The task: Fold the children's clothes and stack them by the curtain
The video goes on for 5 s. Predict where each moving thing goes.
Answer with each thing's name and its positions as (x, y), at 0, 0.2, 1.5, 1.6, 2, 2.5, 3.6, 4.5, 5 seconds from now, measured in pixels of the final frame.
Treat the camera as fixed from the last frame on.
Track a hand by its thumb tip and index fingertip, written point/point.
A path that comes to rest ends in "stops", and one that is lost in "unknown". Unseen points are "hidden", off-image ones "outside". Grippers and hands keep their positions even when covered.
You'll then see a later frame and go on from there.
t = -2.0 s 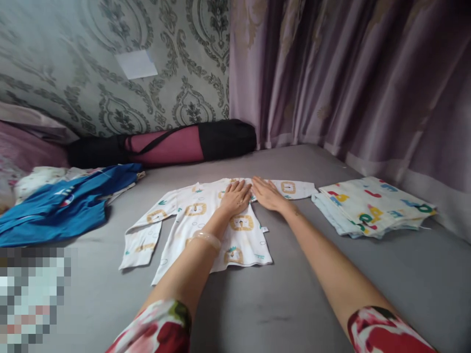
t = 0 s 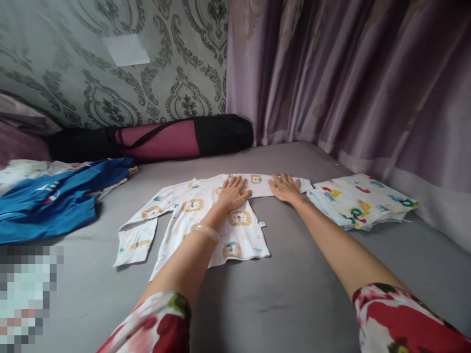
left hand: (250, 191)/(246, 180) (251, 190)/(246, 180) (136, 232)/(127, 231) (133, 232)/(127, 230) (95, 210)/(104, 201) (101, 221)/(99, 213) (80, 214)/(79, 201) (90, 223)/(83, 206) (84, 219)/(84, 208)
right hand: (269, 180)/(273, 175) (278, 179)/(280, 174) (185, 194)/(192, 183) (186, 195)/(192, 183) (186, 194)/(192, 183) (187, 194)/(192, 183) (160, 199)/(166, 187) (117, 212)/(134, 196) (95, 230)/(98, 210)

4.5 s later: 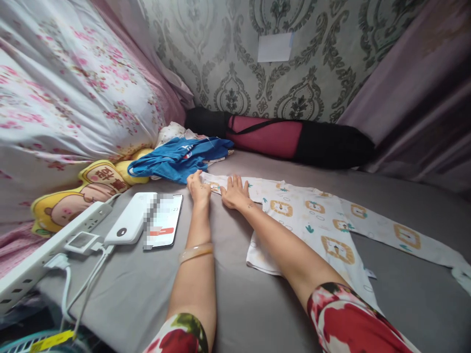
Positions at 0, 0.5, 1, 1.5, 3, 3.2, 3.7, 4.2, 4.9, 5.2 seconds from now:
white long-sleeved child's shirt with lion print: (302, 228) (306, 230) (295, 227) (311, 236) (309, 237) (308, 237) (307, 234) (314, 239) (317, 242) (308, 235)
left hand: (203, 186)/(201, 171) (200, 181)/(201, 173) (220, 177)/(220, 169) (292, 202)/(294, 195) (391, 319)/(376, 319) (395, 322)/(380, 319) (391, 323)/(378, 320) (294, 247)/(290, 244) (260, 258)/(248, 255) (259, 257)/(248, 259)
right hand: (221, 186)/(230, 177) (204, 193)/(207, 178) (273, 212)/(273, 197) (355, 260)/(339, 244) (375, 235)/(357, 227) (377, 237)/(358, 231) (323, 237)/(322, 219) (324, 264)/(316, 235) (359, 299)/(334, 286) (306, 234)/(305, 214)

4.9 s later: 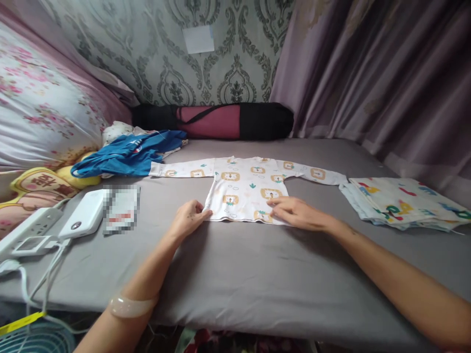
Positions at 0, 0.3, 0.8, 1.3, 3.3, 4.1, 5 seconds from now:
left hand: (211, 211)/(203, 213) (210, 210)/(203, 216) (212, 210)/(203, 216) (211, 194)/(205, 201) (211, 172)/(205, 164) (236, 179)/(231, 171) (225, 200)/(225, 187)
right hand: (274, 212)/(265, 214) (246, 186)/(248, 174) (235, 218)/(228, 203) (209, 220)/(212, 210) (205, 217)/(204, 216) (239, 184)/(241, 175) (263, 209)/(261, 192)

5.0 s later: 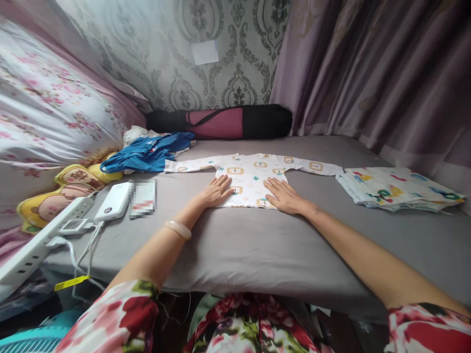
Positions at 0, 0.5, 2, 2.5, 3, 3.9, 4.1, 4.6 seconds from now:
left hand: (232, 190)/(231, 179) (225, 196)/(223, 196) (256, 189)/(249, 179) (257, 195)/(252, 183) (240, 184)/(230, 176) (239, 187)/(229, 179) (234, 186)/(228, 176) (242, 186)/(229, 179)
right hand: (266, 196)/(264, 183) (271, 204)/(266, 203) (256, 178)/(259, 170) (255, 160)/(259, 155) (235, 171)/(232, 165) (223, 162)/(224, 155) (229, 171)/(229, 165) (264, 193)/(262, 183)

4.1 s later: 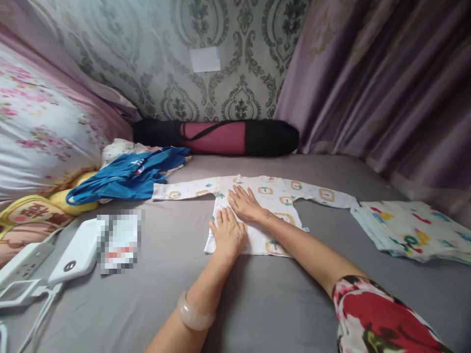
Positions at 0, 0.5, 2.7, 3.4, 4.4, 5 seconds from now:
left hand: (238, 223)/(229, 209) (246, 223)/(230, 211) (271, 202)/(272, 203) (297, 197)/(291, 184) (277, 182)/(272, 177) (248, 172)/(250, 179)
right hand: (231, 201)/(229, 191) (274, 237)/(270, 219) unknown

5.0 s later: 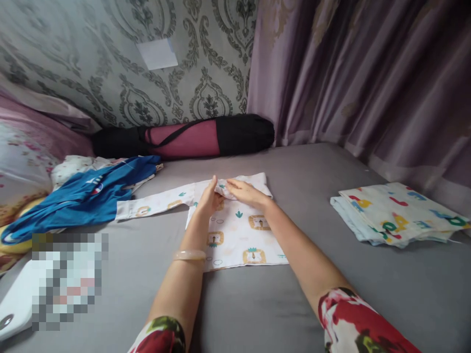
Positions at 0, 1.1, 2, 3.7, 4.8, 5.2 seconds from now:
left hand: (219, 175)/(224, 182) (214, 189)/(204, 173) (209, 195)/(210, 187) (219, 191)/(217, 183) (217, 196)/(209, 187) (165, 197)/(163, 196)
right hand: (225, 183)/(223, 178) (249, 184)/(251, 174) (246, 185)/(254, 176) (261, 169)/(258, 166) (245, 185)/(253, 176) (244, 185)/(253, 176)

